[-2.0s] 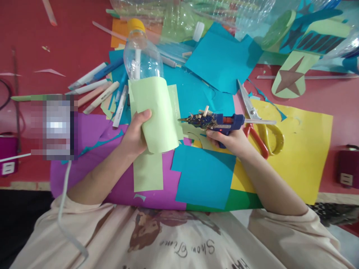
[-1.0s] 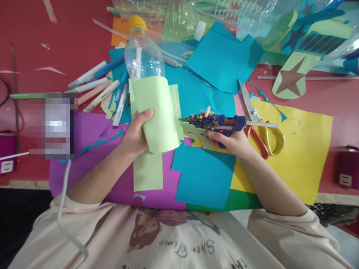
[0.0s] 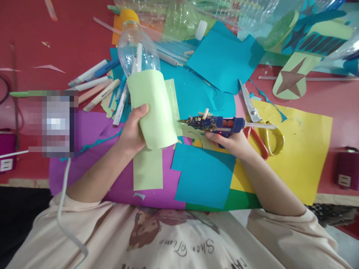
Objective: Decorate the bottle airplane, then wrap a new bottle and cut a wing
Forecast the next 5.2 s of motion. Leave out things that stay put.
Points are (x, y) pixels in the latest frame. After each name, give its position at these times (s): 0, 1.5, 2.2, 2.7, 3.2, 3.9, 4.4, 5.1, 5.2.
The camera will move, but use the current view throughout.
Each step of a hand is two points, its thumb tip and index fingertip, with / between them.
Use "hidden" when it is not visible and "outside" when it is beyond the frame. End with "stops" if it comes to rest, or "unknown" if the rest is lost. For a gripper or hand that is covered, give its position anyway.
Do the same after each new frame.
clear bottle with orange cap and light green paper wrap: (146, 87) (137, 84) (134, 82) (140, 86) (157, 98) (162, 102) (160, 103) (168, 110) (168, 110)
dark blue hot glue gun: (218, 126) (213, 130) (211, 129) (282, 109) (318, 132) stops
left hand: (150, 102)/(157, 102) (139, 93)/(146, 90) (131, 89)/(143, 90) (141, 98)/(147, 99) (156, 112)/(162, 111) (157, 112)/(167, 113) (154, 111)/(164, 111) (162, 118)/(172, 119) (161, 117)/(172, 117)
right hand: (203, 134)/(211, 137) (202, 139)/(200, 136) (202, 139)/(199, 135) (276, 117)/(278, 114) unknown

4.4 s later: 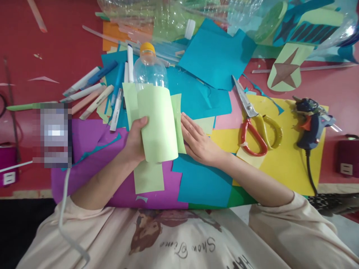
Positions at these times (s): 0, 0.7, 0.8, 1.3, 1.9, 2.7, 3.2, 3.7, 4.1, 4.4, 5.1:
clear bottle with orange cap and light green paper wrap: (155, 106) (163, 112) (162, 112) (159, 109) (164, 116) (154, 106) (146, 101) (143, 99) (149, 103) (161, 110) (169, 114)
left hand: (149, 115)/(160, 113) (158, 120)/(168, 121) (156, 120)/(168, 119) (153, 116)/(165, 114) (158, 120)/(171, 122) (151, 113)/(167, 113) (145, 108)/(163, 108) (143, 106)/(161, 105) (145, 109)/(165, 108) (156, 119)/(171, 120) (166, 128)/(177, 127)
right hand: (181, 146)/(170, 122) (181, 148)/(180, 118) (180, 153)/(180, 120) (183, 168)/(177, 125) (192, 157)/(179, 119) (192, 157)/(172, 128) (195, 154)/(171, 138) (194, 153)/(171, 142) (199, 146)/(183, 133) (200, 145)/(191, 116) (207, 152)/(204, 106)

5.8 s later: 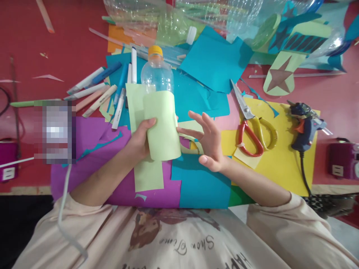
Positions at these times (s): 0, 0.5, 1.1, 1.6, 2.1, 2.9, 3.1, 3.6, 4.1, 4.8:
clear bottle with orange cap and light green paper wrap: (160, 107) (156, 100) (189, 77) (189, 77) (167, 69) stops
light green rectangular paper strip: (148, 166) (148, 166) (148, 166) (148, 166) (151, 145) (158, 143) (163, 153) (164, 157) (161, 156) (167, 158)
small teal paper sheet with notched edge: (204, 181) (204, 181) (204, 181) (204, 181) (204, 181) (204, 181) (204, 181) (208, 179) (211, 178) (215, 155)
left hand: (158, 117)/(172, 117) (156, 112)/(162, 108) (158, 114)/(163, 102) (140, 109)/(132, 98) (158, 115)/(141, 85) (155, 116)/(160, 101) (159, 121)/(158, 102) (155, 123)/(159, 108) (150, 129)/(150, 109) (160, 119)/(157, 116)
right hand: (201, 162)/(204, 116) (186, 153)/(181, 130) (198, 126)/(192, 113) (217, 112)/(214, 114) (179, 148)/(168, 130) (172, 166)/(164, 155) (173, 174)/(167, 163) (181, 156)/(184, 147) (190, 154)/(187, 151) (181, 150)/(164, 140)

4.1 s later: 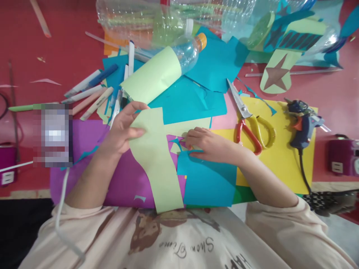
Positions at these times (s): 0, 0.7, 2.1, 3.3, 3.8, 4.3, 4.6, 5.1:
light green rectangular paper strip: (158, 157) (165, 159) (172, 143) (184, 137) (185, 138) stops
small teal paper sheet with notched edge: (209, 178) (213, 154) stops
left hand: (147, 130)/(146, 110) (158, 120)/(154, 117) (170, 125)/(171, 116) (182, 119)/(180, 112) (182, 120)/(180, 114) (181, 119)/(184, 113) (182, 120)/(184, 113) (182, 119)/(186, 115)
right hand: (188, 154)/(185, 151) (179, 151)/(162, 141) (185, 132)/(188, 122) (196, 115)/(196, 117) (195, 117)/(196, 122) (194, 117)/(196, 124) (194, 117)/(198, 125) (194, 116)/(199, 125)

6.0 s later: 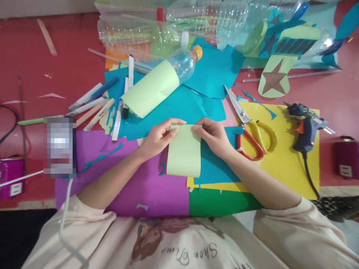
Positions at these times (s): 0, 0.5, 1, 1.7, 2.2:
light green rectangular paper strip: (184, 151) (184, 153) (184, 153) (186, 151) (204, 118)
left hand: (180, 129)/(186, 126) (181, 133)/(187, 129) (181, 133)/(187, 130) (183, 135)/(188, 121) (187, 139)/(182, 109)
right hand: (192, 126)/(194, 133) (190, 129)/(192, 135) (190, 129)/(192, 135) (192, 126)/(194, 133) (236, 103)/(231, 118)

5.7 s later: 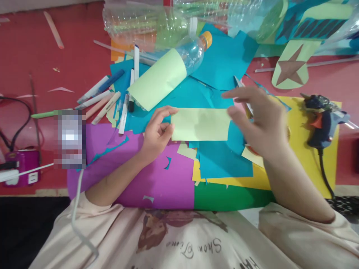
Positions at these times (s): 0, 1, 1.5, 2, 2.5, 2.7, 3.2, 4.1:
left hand: (176, 124)/(179, 111) (173, 131)/(177, 114) (173, 133)/(179, 112) (174, 136)/(181, 111) (176, 138)/(182, 117) (174, 135)/(181, 127) (182, 144)/(185, 124) (180, 146)/(192, 131)

